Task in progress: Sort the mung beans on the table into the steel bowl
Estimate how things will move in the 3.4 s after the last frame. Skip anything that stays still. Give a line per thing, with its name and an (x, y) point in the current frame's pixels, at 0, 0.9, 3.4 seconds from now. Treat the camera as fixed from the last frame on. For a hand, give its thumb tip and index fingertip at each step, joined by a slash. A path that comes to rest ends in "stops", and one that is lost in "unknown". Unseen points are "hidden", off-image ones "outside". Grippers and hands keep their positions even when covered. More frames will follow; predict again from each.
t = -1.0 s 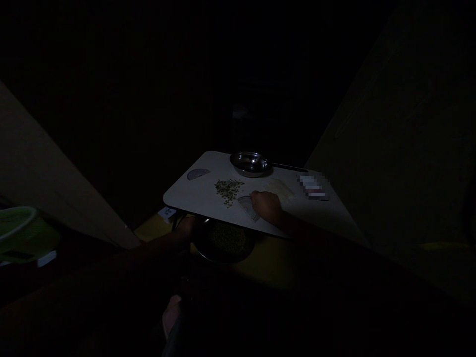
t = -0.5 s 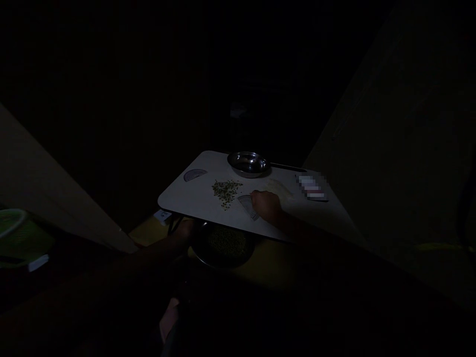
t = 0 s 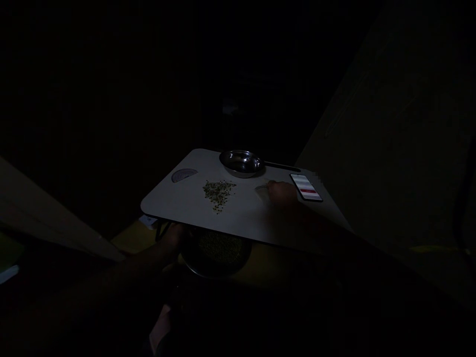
clear plastic protractor: (265, 194) (234, 215) (239, 221)
left hand: (189, 229)/(189, 232) (184, 240)/(184, 237) (190, 243)/(188, 240)
right hand: (270, 187)/(270, 188) (234, 200)/(235, 202) (243, 210)/(243, 214)

